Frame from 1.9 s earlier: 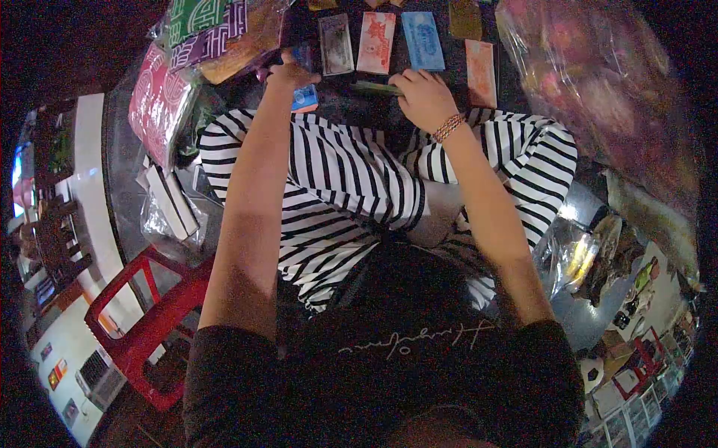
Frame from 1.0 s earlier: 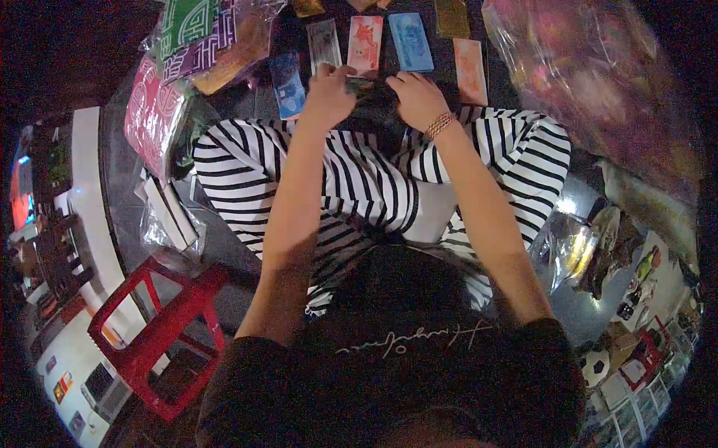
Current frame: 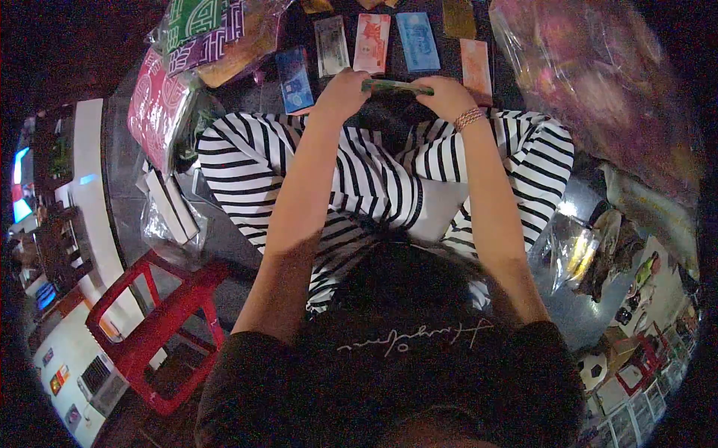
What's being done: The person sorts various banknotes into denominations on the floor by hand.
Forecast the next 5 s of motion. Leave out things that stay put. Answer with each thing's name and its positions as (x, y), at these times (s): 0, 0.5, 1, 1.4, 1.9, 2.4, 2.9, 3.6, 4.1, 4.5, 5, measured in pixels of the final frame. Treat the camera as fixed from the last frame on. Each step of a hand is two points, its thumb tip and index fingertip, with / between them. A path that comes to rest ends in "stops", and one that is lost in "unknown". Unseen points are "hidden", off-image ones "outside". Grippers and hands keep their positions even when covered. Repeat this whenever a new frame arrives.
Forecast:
stack of green banknotes: (396, 86) (396, 85) (395, 78) (391, 76) (367, 53) (361, 72) (373, 92) (408, 107) stops
stack of red banknotes: (372, 43) (372, 43) (372, 43) (372, 43) (372, 43) (372, 43) (372, 43) (372, 43) (384, 28) (381, 29) (368, 59)
left hand: (371, 93)/(368, 79) (367, 89)/(366, 81) (369, 82)/(366, 74) (364, 79)/(360, 68) (354, 32)/(369, 26) (357, 43)/(368, 40) (347, 54)/(350, 50) (383, 59)/(364, 43) (394, 50)/(358, 20) (392, 49)/(361, 21) (379, 75)/(367, 67)
right hand: (420, 96)/(416, 86) (417, 93)/(411, 83) (420, 87)/(414, 78) (419, 87)/(417, 77) (392, 80)/(386, 77) (381, 86)/(373, 82) (400, 102)/(400, 94) (415, 69)/(403, 52) (455, 52)/(442, 36) (449, 40)/(438, 25) (375, 45)/(365, 34)

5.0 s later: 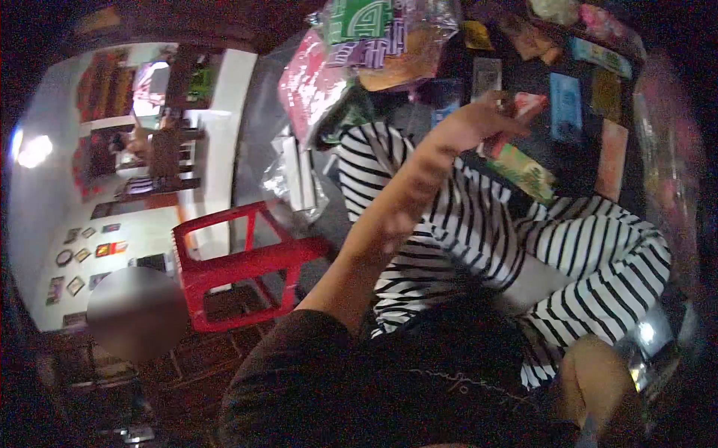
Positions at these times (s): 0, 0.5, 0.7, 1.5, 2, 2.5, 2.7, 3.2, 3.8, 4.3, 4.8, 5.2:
stack of red banknotes: (514, 122) (500, 141) (495, 137) (537, 149) (541, 151) (542, 151) (544, 150) (545, 151) (549, 154) (547, 155) (546, 158) (550, 160)
left hand: (521, 140)/(512, 126) (535, 148)/(545, 130) (538, 154)/(550, 134) (549, 163)/(557, 139) (551, 165)/(557, 139) (550, 161)/(556, 137) (549, 160)/(556, 136) (550, 155)/(558, 135) (551, 160)/(560, 148) (545, 152)/(555, 151) (549, 158)/(550, 132) (551, 159)/(555, 118)
right hand: (520, 116)/(513, 100) (563, 154)/(560, 147) (553, 138)/(559, 135) (555, 144)/(565, 142) (555, 145)/(565, 143) (556, 147)/(567, 145) (559, 147)/(576, 143) (566, 146)/(571, 136) (565, 149)/(571, 139) (568, 151)/(571, 139) (556, 147)/(571, 136) (555, 148)/(564, 145)

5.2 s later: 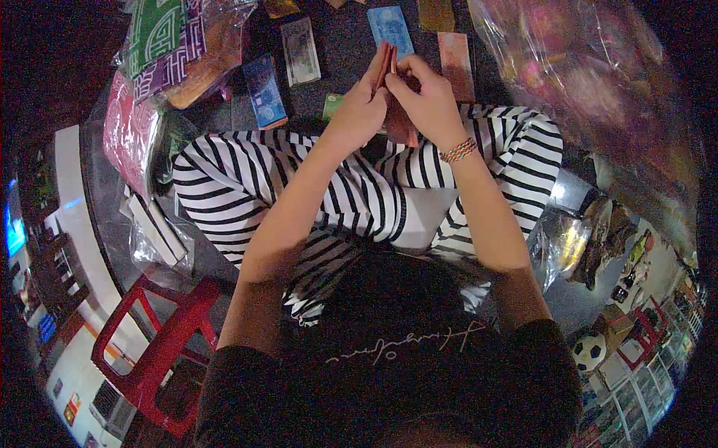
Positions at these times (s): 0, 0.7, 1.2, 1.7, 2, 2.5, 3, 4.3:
stack of red banknotes: (390, 92) (388, 92) (388, 96) (388, 96) (357, 59) (345, 37) (336, 41) (336, 41)
thin bunch of red banknotes: hidden hidden hidden hidden (399, 91) (409, 79) (380, 90) (392, 104)
left hand: (391, 90)/(382, 48) (385, 87)/(374, 51) (384, 89)/(378, 53) (382, 85)/(378, 56) (363, 70)/(355, 50) (363, 34)/(319, 13) (383, 74)/(377, 60) (386, 79)/(389, 77)
right hand: (392, 78)/(401, 71) (393, 79)/(399, 74) (390, 81)/(396, 78) (393, 80)/(399, 75) (402, 69)/(409, 69) (417, 60)/(419, 62) (393, 75)/(393, 70) (398, 84)/(402, 71)

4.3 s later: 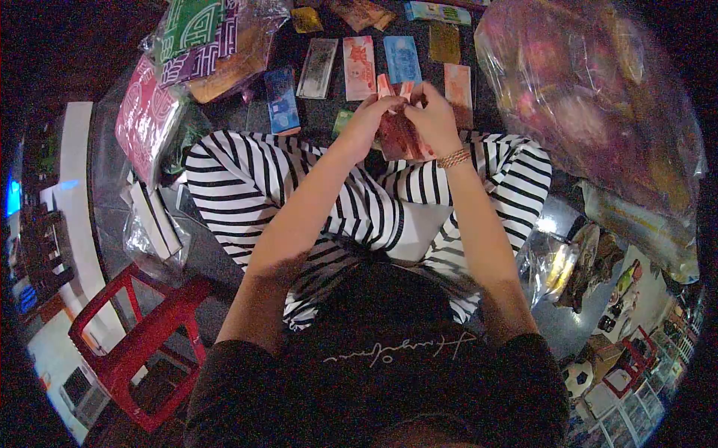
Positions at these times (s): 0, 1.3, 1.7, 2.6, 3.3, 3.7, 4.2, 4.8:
thin bunch of red banknotes: (399, 123) (399, 115) (405, 111) (380, 112) (385, 107) stops
left hand: (398, 99)/(399, 99) (377, 84)/(394, 80) (375, 88)/(386, 85) (375, 92)/(376, 82) (373, 96)/(372, 80) (372, 95)/(367, 82) (367, 88)/(367, 80) (366, 87)/(362, 78)
right hand: (406, 106)/(411, 95) (406, 101)/(417, 82) (420, 93)/(426, 89) (387, 113)/(401, 98) (401, 98)/(401, 97) (409, 95)/(412, 93) (400, 103)/(396, 90) (405, 96)/(401, 91)

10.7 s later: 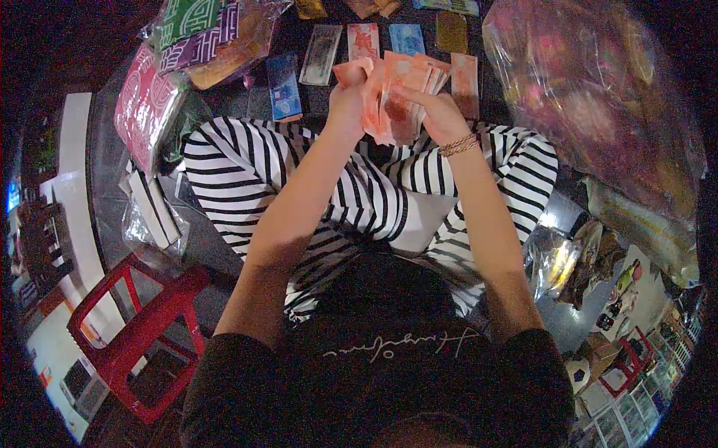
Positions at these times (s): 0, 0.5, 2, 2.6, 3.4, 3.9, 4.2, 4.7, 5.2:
thin bunch of red banknotes: (395, 96) (396, 96) (395, 100) (396, 101) (396, 99) (396, 99) (396, 101) (389, 100) (427, 91)
left hand: (370, 73)/(369, 69) (368, 79)/(371, 70) (372, 81)/(371, 70) (373, 80)/(373, 70) (380, 79)/(378, 69) (355, 72)/(359, 69) (370, 86)/(371, 72) (372, 83)/(378, 77) (363, 76)/(359, 69)
right hand: (403, 91)/(400, 79) (405, 91)/(401, 81) (403, 93)/(399, 82) (402, 95)/(399, 81) (406, 92)/(402, 82) (407, 92)/(404, 76) (403, 93)/(401, 79) (405, 93)/(395, 86) (432, 82)/(441, 69)

